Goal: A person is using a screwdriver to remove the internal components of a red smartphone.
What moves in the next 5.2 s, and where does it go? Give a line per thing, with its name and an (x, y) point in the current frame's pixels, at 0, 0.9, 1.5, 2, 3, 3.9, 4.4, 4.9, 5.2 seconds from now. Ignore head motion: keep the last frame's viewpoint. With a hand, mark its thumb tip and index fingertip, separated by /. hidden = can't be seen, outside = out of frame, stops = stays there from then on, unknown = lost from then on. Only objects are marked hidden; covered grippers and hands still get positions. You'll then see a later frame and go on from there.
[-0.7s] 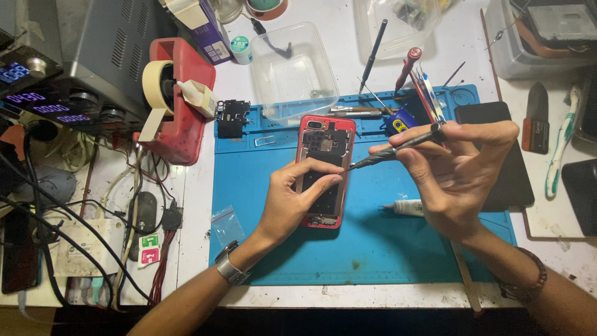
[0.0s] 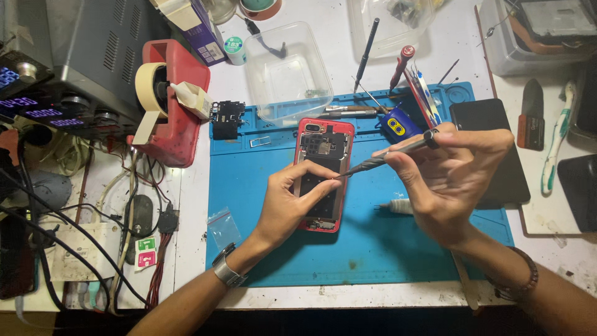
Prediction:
opened red smartphone: (322, 175) (338, 194) (341, 197) (342, 197) (328, 188) (325, 183) (299, 159) stops
gray precision screwdriver: (388, 156) (396, 164) (387, 174) (386, 173) (391, 154) (378, 174) (342, 232) (339, 218) (335, 219)
left hand: (337, 183)/(336, 180) (351, 201)/(349, 204) (354, 207)/(352, 208) (355, 210)/(351, 211) (324, 171)/(332, 186) (276, 151)/(301, 125) (306, 168)/(290, 129) (309, 173)/(290, 133) (309, 174)/(288, 133)
right hand: (394, 156)/(447, 144) (403, 170)/(447, 181) (384, 184)/(433, 192) (383, 187)/(442, 192) (406, 149)/(453, 139) (385, 171)/(416, 150) (345, 252)/(383, 252) (336, 230)/(385, 235) (342, 251)/(375, 232)

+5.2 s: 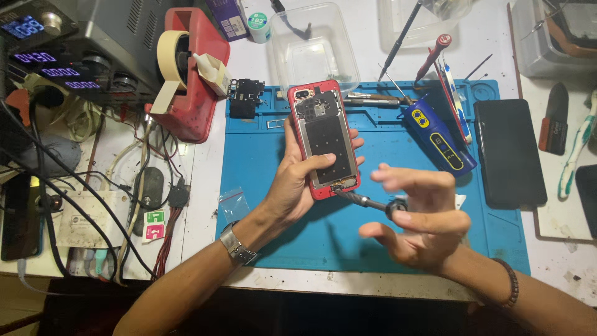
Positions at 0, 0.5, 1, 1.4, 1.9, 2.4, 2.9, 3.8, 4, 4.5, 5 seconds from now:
opened red smartphone: (325, 140) (324, 139) (281, 104) (295, 107) (308, 130) (314, 137) (314, 136) (317, 140) (319, 141) (327, 149) (365, 185)
gray precision screwdriver: (366, 202) (369, 195) (402, 123) (389, 120) (382, 119) (411, 115) (400, 130) (409, 126) (407, 129) (417, 127) (448, 133)
left hand: (335, 157)/(315, 114) (338, 158)/(313, 110) (297, 119)/(262, 71) (299, 111)/(290, 81) (312, 138)/(282, 75) (333, 137)/(329, 126) (333, 140)/(332, 139) (334, 142)/(337, 140) (335, 142)/(335, 140) (342, 150)/(343, 152) (374, 194)/(375, 196)
right hand: (369, 234)/(410, 217) (369, 219)/(409, 202) (409, 131)/(425, 126) (396, 124)/(401, 115) (386, 124)/(391, 116) (426, 114)/(443, 111) (413, 131)/(429, 124) (423, 127)/(437, 119) (421, 129)/(436, 121) (429, 122)/(444, 118) (465, 138)/(510, 129)

